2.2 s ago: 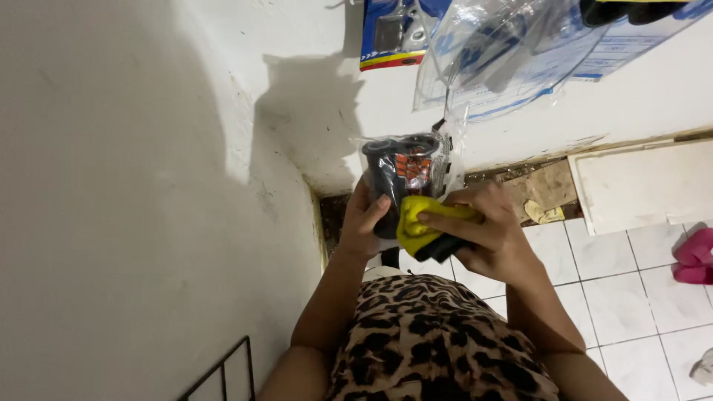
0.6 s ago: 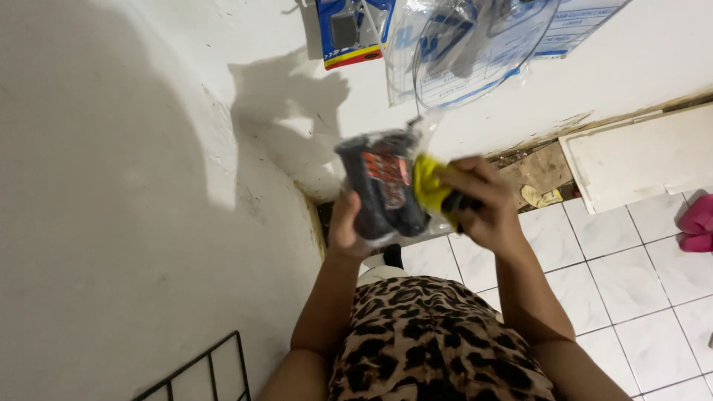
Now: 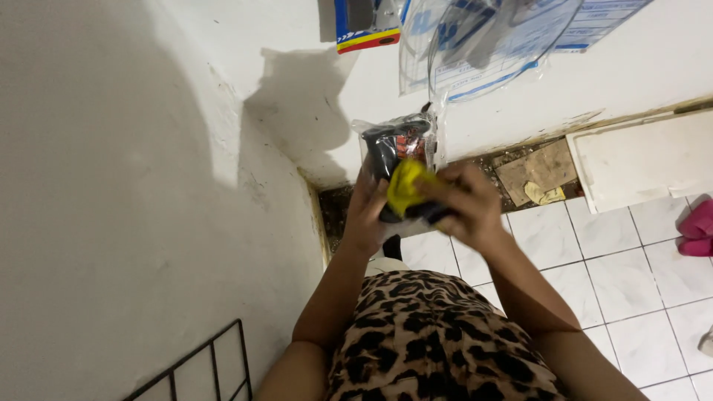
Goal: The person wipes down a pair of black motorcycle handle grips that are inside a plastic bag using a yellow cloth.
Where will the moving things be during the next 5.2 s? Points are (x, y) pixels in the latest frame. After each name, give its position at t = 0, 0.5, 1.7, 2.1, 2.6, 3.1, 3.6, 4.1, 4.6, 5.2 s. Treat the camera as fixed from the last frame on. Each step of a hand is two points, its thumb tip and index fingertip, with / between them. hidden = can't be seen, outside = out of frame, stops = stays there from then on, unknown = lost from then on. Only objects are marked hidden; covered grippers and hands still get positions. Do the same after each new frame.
black handle grips in clear plastic bag: (399, 167) (404, 178) (431, 189) (434, 198) (430, 194) (424, 189) (417, 191) (418, 190) (417, 190) (432, 201)
yellow and black cloth: (414, 192) (418, 192) (456, 172) (450, 176) (448, 175) (502, 160) (459, 182) (449, 196) (477, 174) (445, 172)
left hand: (387, 179)/(379, 144) (394, 192)/(387, 158) (407, 189)/(425, 169) (410, 164)/(414, 164) (400, 180)/(428, 166) (394, 175)/(427, 162) (383, 196)/(399, 164) (385, 192)/(416, 156) (378, 193)/(408, 156) (370, 194)/(424, 173)
right hand: (431, 217)/(420, 184) (422, 185)/(438, 194) (460, 172)/(475, 188) (451, 178)/(475, 187) (449, 176)/(470, 190) (520, 141)/(530, 165) (450, 185)/(486, 194) (443, 207)/(472, 216) (473, 169)/(502, 182) (438, 183)/(472, 189)

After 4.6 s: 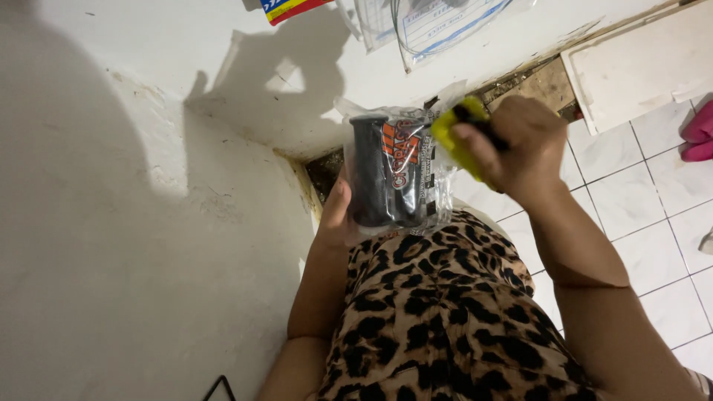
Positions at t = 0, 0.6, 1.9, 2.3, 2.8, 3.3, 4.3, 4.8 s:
black handle grips in clear plastic bag: (396, 170) (417, 176) (415, 166) (406, 180) (405, 168) (393, 155) (399, 129) (396, 114)
yellow and black cloth: (465, 135) (427, 139) (410, 198) (402, 134) (399, 126) (382, 108) (404, 138) (402, 136)
left hand: (350, 183)/(381, 130) (345, 180)/(404, 144) (321, 157)/(406, 138) (322, 167)/(403, 136) (338, 148)/(404, 133) (335, 125)/(386, 106) (339, 123)/(387, 88) (342, 112)/(377, 80)
right hand: (459, 130)/(494, 139) (421, 155)/(460, 155) (407, 206)/(440, 194) (401, 153)/(431, 145) (387, 138)/(424, 141) (372, 114)/(407, 117) (407, 148)/(427, 142) (404, 144)/(424, 143)

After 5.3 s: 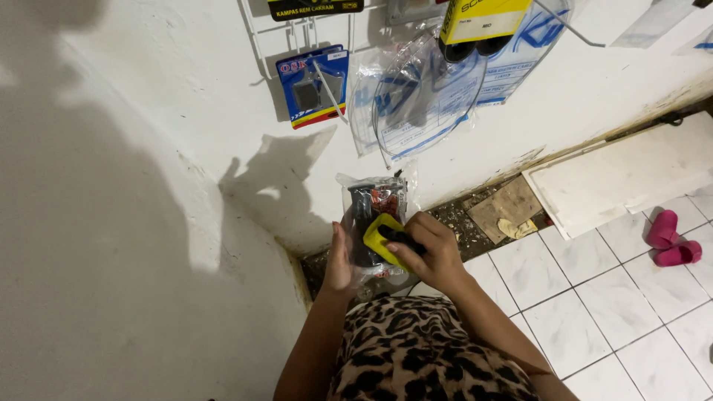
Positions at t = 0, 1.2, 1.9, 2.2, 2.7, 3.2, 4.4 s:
black handle grips in clear plastic bag: (379, 223) (370, 225) (363, 231) (356, 229) (375, 239) (379, 240) (385, 249)
yellow and black cloth: (388, 238) (379, 268) (392, 205) (377, 255) (376, 213) (392, 185) (442, 206)
left hand: (336, 224)/(355, 200) (341, 208)/(354, 196) (326, 223)/(361, 212) (322, 215)/(356, 198) (337, 236)/(371, 198) (337, 249)/(362, 214) (362, 238)/(375, 250)
right hand: (389, 245)/(406, 247) (388, 289)/(399, 271) (397, 218)/(412, 207) (385, 270)/(403, 260) (386, 225)/(401, 213) (389, 182)/(410, 182) (455, 192)/(460, 195)

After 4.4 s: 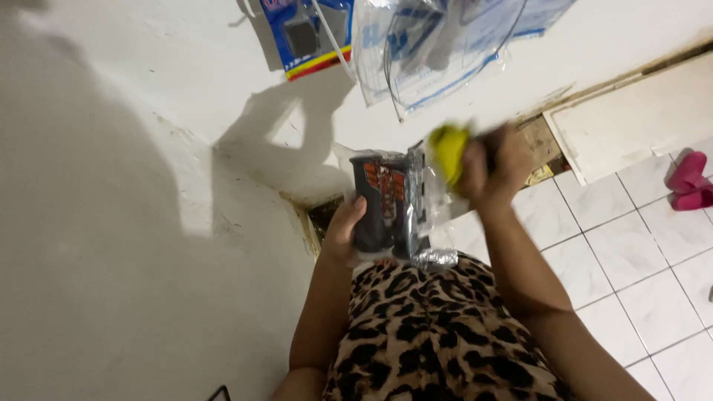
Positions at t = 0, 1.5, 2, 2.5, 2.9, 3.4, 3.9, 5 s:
black handle grips in clear plastic bag: (390, 205) (402, 203) (386, 199) (384, 195) (382, 191) (378, 194) (380, 194) (386, 205)
yellow and black cloth: (455, 155) (390, 205) (404, 175) (387, 233) (392, 221) (418, 200) (436, 203) (403, 183)
left hand: (364, 194)/(380, 207) (376, 202)/(410, 197) (359, 230)/(388, 187) (353, 199)/(370, 177) (341, 189)/(379, 180) (350, 195)/(380, 191) (355, 191)/(387, 188) (386, 249)/(352, 199)
right hand: (471, 139)/(476, 142) (393, 218)/(412, 211) (401, 189)/(421, 182) (388, 238)/(405, 231) (392, 227)/(410, 221) (417, 202)/(432, 199) (438, 199)/(451, 199) (412, 208)/(421, 200)

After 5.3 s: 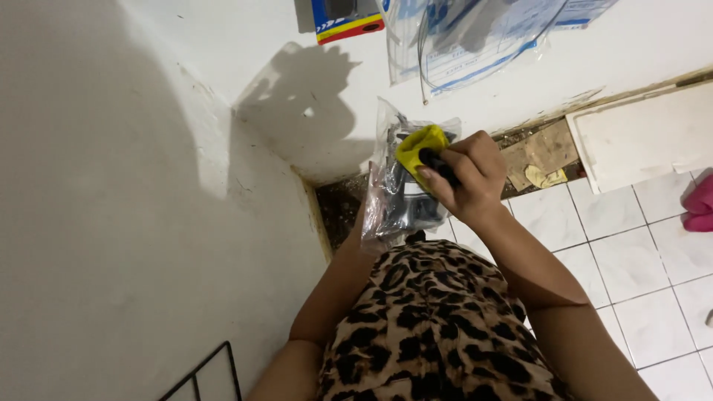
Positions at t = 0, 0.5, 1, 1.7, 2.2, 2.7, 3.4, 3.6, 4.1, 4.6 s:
black handle grips in clear plastic bag: (405, 180) (405, 179) (406, 179) (398, 175) (387, 173) (384, 163) (385, 150) (390, 151) (399, 163) (400, 175)
yellow and black cloth: (424, 155) (424, 151) (424, 156) (411, 152) (406, 159) (400, 158) (406, 165) (397, 194) (393, 186) (426, 149)
left hand: (363, 181)/(388, 148) (369, 165)/(412, 161) (382, 181)/(413, 154) (365, 163)/(407, 163) (344, 219)/(377, 152) (348, 158)/(386, 149) (344, 145)/(391, 132) (355, 160)/(385, 171) (388, 184)/(406, 187) (364, 177)/(386, 166)
right hand: (420, 167)/(437, 155) (421, 161)/(437, 150) (423, 163)/(438, 151) (410, 160)/(424, 148) (417, 178)/(416, 153) (409, 165)/(411, 150) (413, 180)/(416, 163) (415, 213)/(414, 192) (409, 224)/(408, 208) (436, 183)/(436, 159)

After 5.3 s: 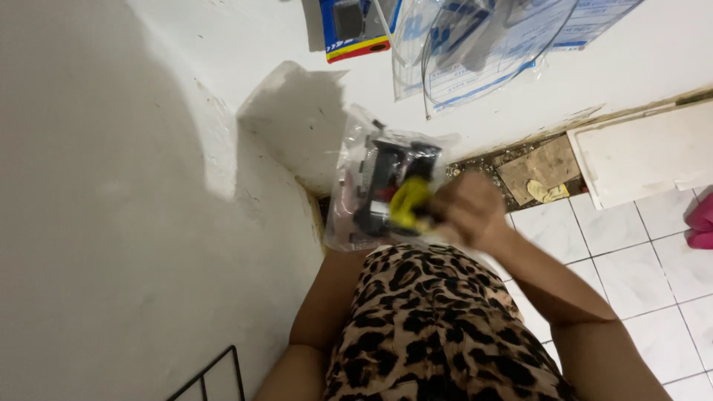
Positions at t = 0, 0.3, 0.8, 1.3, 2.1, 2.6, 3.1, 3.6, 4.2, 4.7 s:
black handle grips in clear plastic bag: (387, 187) (389, 188) (414, 194) (400, 197) (410, 209) (409, 190) (436, 205) (436, 200) (412, 196) (412, 199)
yellow and black cloth: (411, 205) (406, 227) (407, 226) (400, 229) (441, 197) (474, 215) (499, 212) (489, 210) (437, 211) (458, 217)
left hand: (352, 211)/(379, 178) (383, 211)/(390, 186) (363, 180)/(420, 181) (363, 186)/(422, 185) (402, 206)/(433, 197) (405, 190)/(431, 163) (431, 219)/(406, 156) (442, 222)/(397, 157) (434, 220)/(388, 169) (447, 233)/(388, 170)
right hand: (436, 213)/(439, 191) (434, 224)/(437, 204) (428, 238)/(428, 218) (411, 237)/(413, 220) (447, 188)/(454, 181) (481, 200)/(483, 206) (524, 191)/(507, 185) (508, 179)/(485, 169) (424, 213)/(437, 200) (473, 195)/(452, 183)

